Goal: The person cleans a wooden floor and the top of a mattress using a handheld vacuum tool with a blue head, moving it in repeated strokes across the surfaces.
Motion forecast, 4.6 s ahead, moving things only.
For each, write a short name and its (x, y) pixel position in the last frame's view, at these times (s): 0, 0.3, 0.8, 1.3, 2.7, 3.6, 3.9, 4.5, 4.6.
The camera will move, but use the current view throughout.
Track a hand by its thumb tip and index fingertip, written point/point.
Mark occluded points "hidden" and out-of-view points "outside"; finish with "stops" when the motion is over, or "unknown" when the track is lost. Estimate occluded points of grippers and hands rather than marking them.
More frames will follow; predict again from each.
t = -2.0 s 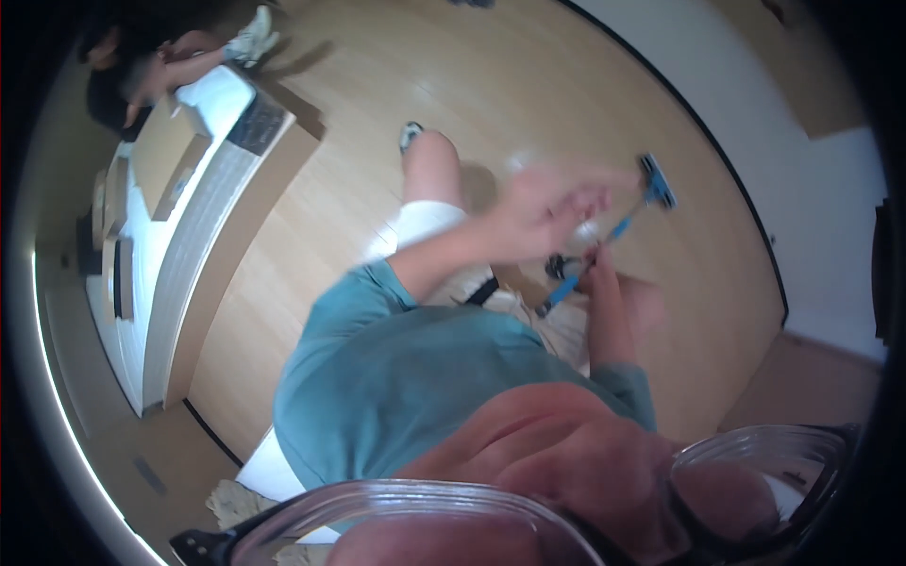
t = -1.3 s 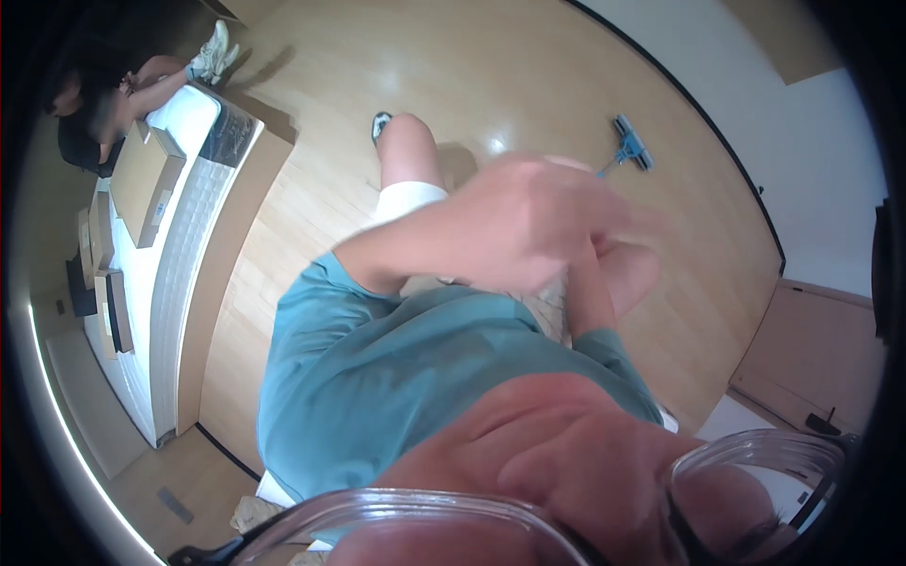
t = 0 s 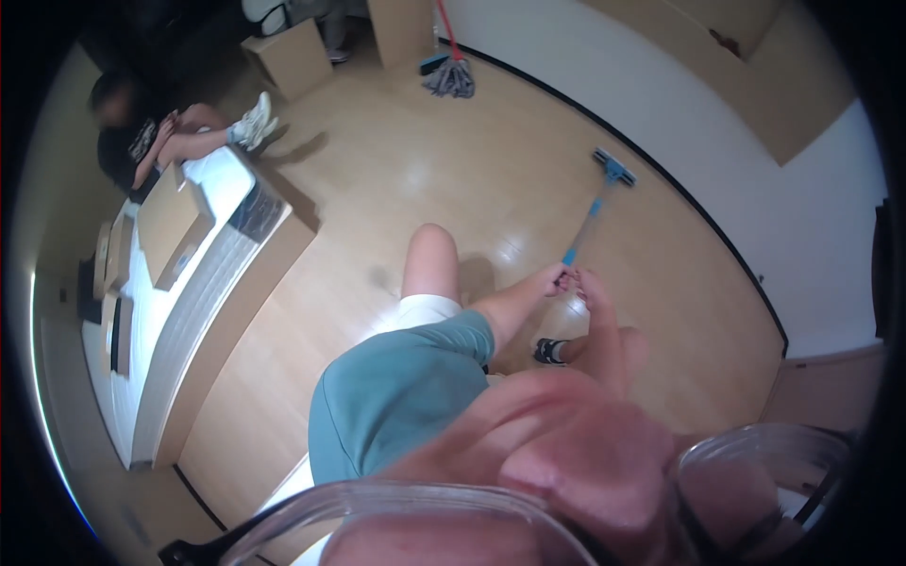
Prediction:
blue sponge mop with metal pole: (595, 209) (574, 238) (582, 223) (605, 199) (562, 162) (565, 226) (617, 215) (619, 202) (597, 222)
left hand: (574, 269)/(572, 272) (508, 311)/(502, 311) (524, 280)/(527, 292) (611, 195)/(612, 203) (570, 151)/(570, 159) (485, 300)/(480, 303) (595, 265)/(595, 265) (582, 263)/(577, 260) (527, 278)/(520, 277)
right hand: (573, 261)/(566, 273) (511, 278)/(505, 289) (537, 259)/(529, 268) (593, 201)/(600, 200) (563, 165)/(569, 166) (509, 256)/(511, 258) (580, 231)/(579, 232) (579, 233)/(579, 237) (548, 243)/(552, 251)

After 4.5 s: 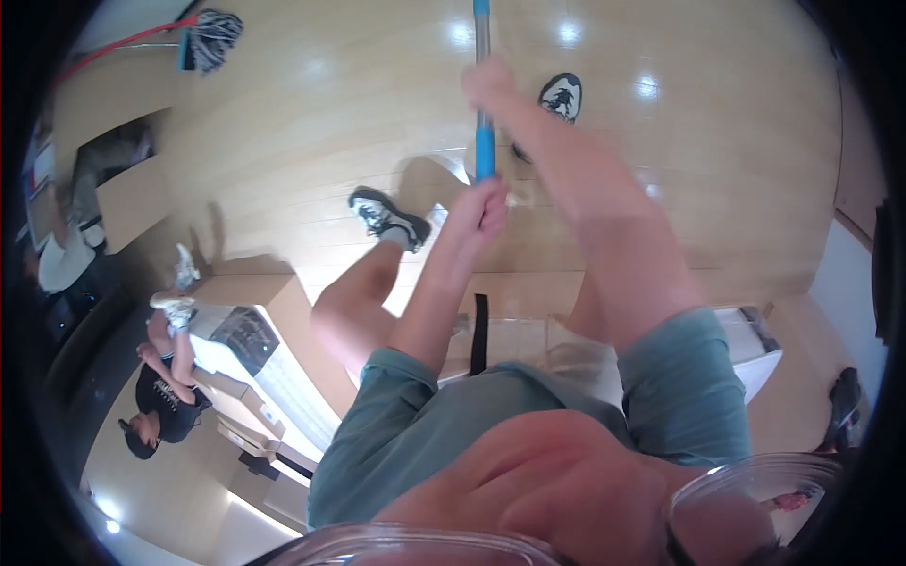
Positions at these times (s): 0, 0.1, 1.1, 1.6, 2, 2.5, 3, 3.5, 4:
blue sponge mop with metal pole: (481, 8) (480, 83) (573, 78) (625, 42) (502, 85) (476, 272) (494, 264) (583, 229) (529, 257)
left hand: (513, 185)/(500, 192) (462, 286)/(453, 298) (590, 270)/(583, 283) (646, 68)/(642, 72) (496, 277)/(487, 278) (475, 421)/(474, 422) (474, 423)/(464, 416) (518, 388)/(524, 394) (475, 407)/(485, 409)
right hand: (483, 90)/(488, 92) (456, 164)/(472, 158) (561, 144)/(564, 152) (590, 27)/(590, 29) (476, 180)/(477, 188) (456, 276)/(463, 284) (471, 244)/(475, 257) (569, 183)/(559, 195) (512, 213)/(508, 223)

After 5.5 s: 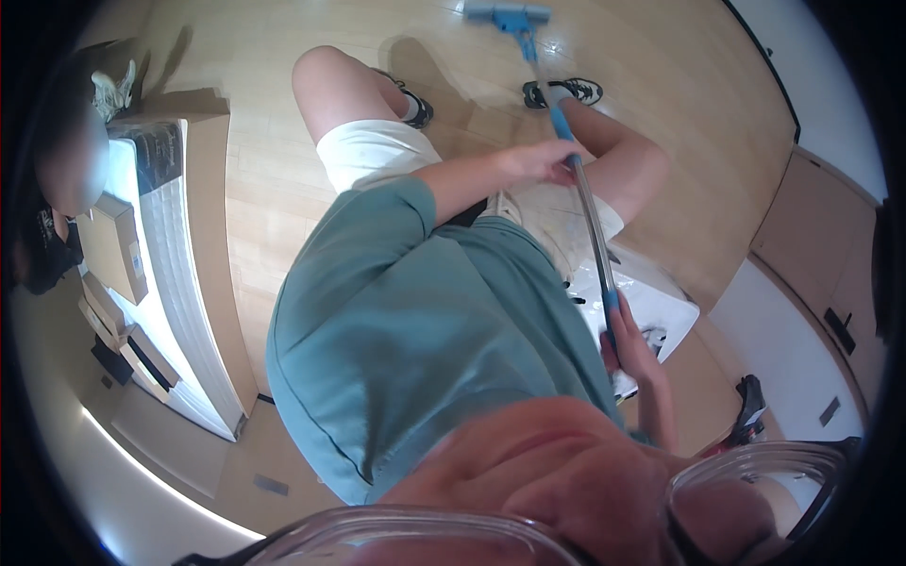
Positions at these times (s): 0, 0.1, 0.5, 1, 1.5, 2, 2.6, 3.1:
blue sponge mop with metal pole: (562, 127) (560, 146) (440, 11) (543, 122) (428, 51) (417, 46) (540, 11) (316, 50)
left hand: (578, 151)/(577, 158) (584, 171)/(581, 180) (471, 27)/(473, 34) (584, 145)/(572, 147) (453, 59)/(440, 57) (490, 57)/(486, 57) (593, 15)/(583, 33) (318, 36)/(318, 41)
right hand: (613, 303)/(611, 283) (628, 340)/(624, 316) (490, 158)/(495, 142) (660, 299)/(660, 301) (532, 208)/(541, 214) (556, 188)/(554, 181) (806, 78)/(791, 51) outside

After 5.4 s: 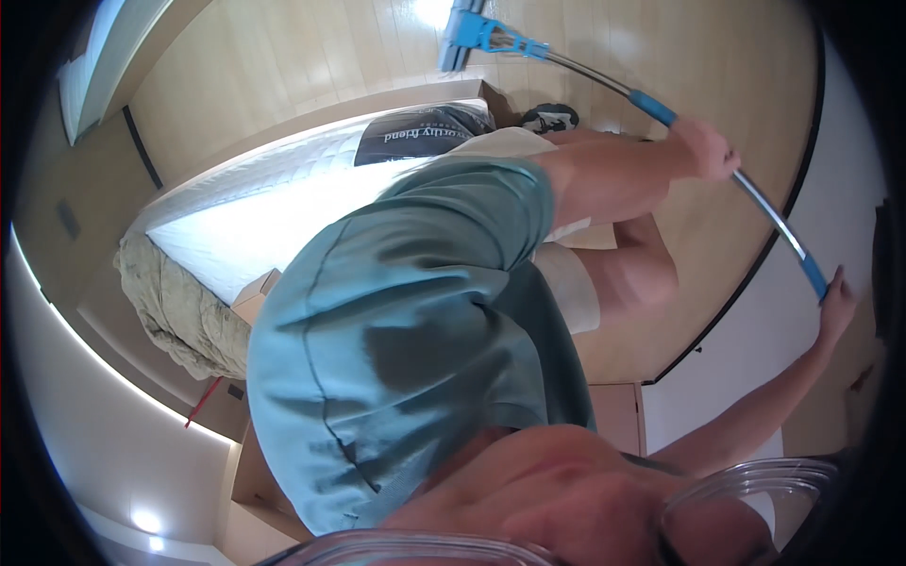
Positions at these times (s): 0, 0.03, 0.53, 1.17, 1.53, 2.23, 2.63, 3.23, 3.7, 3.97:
blue sponge mop with metal pole: (653, 108) (642, 102) (282, 97) (501, 50) (693, 141) (685, 126) (567, 74) (263, 28) (565, 34) (575, 20)
left hand: (729, 164)/(712, 163) (724, 149)/(706, 151) (327, 73)/(327, 72) (593, 57)/(568, 62) (760, 199)/(741, 196) (753, 183)/(730, 179) (646, 134)/(634, 130) (308, 0)/(314, 18) (615, 98)/(610, 91) (630, 91)/(620, 88)
right hand: (836, 274)/(826, 297) (839, 256)/(830, 279) (425, 56)/(457, 77) (819, 147)/(826, 171) (850, 365)/(847, 383) (860, 349)/(857, 366) (790, 266)/(790, 284) (374, 72)/(394, 65) (698, 300)/(682, 324) (707, 274)/(694, 301)

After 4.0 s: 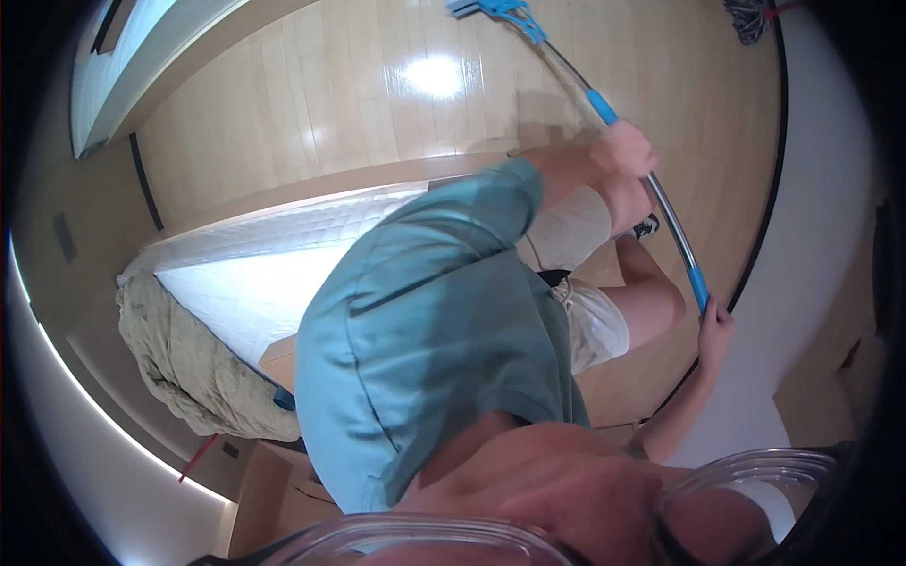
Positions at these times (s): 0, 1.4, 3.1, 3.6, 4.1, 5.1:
blue sponge mop with metal pole: (602, 108) (486, 153) (517, 133) (511, 128) (525, 138) (673, 79)
left hand: (643, 165)/(634, 163) outside unknown
right hand: (710, 297)/(703, 320) (565, 248)/(573, 243) (570, 217)/(572, 215) (565, 221)/(566, 219) (562, 216)/(564, 218) (708, 254)/(702, 249)

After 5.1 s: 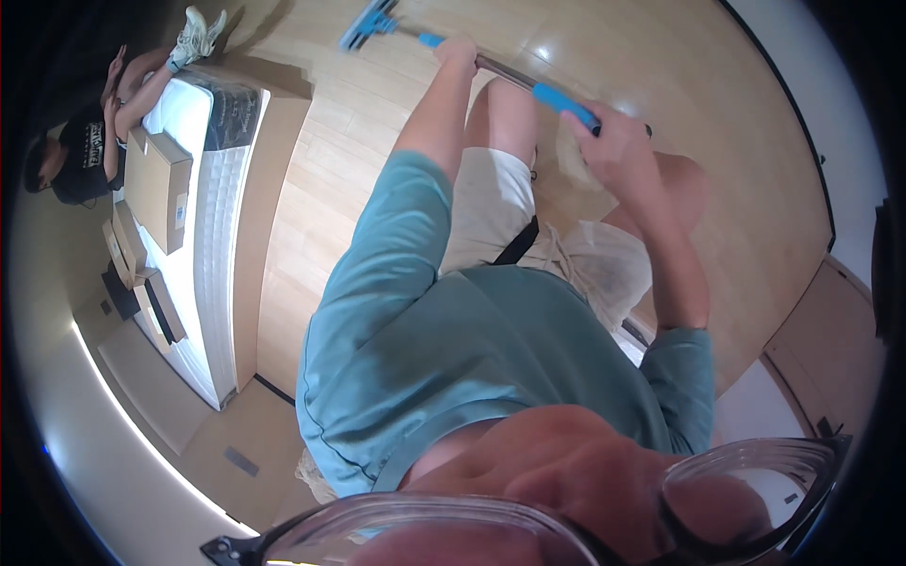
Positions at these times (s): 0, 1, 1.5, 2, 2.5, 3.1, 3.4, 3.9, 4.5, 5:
blue sponge mop with metal pole: (432, 41) (380, 274) (399, 255) (474, 107) (340, 184) (362, 240) (410, 127) (306, 222) (337, 156) (399, 134)
left hand: (466, 43)/(465, 44) (386, 295)/(382, 304) (405, 272)/(404, 282) (420, 179)/(435, 172) (226, 353)/(232, 344) (260, 384)/(271, 374) (279, 212)/(308, 160) (162, 366)/(171, 365) (304, 107)/(297, 93) (434, 127)/(428, 132)
right hand: (571, 116)/(584, 114) (333, 400)/(348, 414) (374, 335)/(385, 326) (415, 107)/(413, 116) (290, 260)/(295, 257) (322, 305)/(342, 292) (419, 116)/(420, 113) (250, 274)/(264, 281) (312, 80)/(311, 96) outside

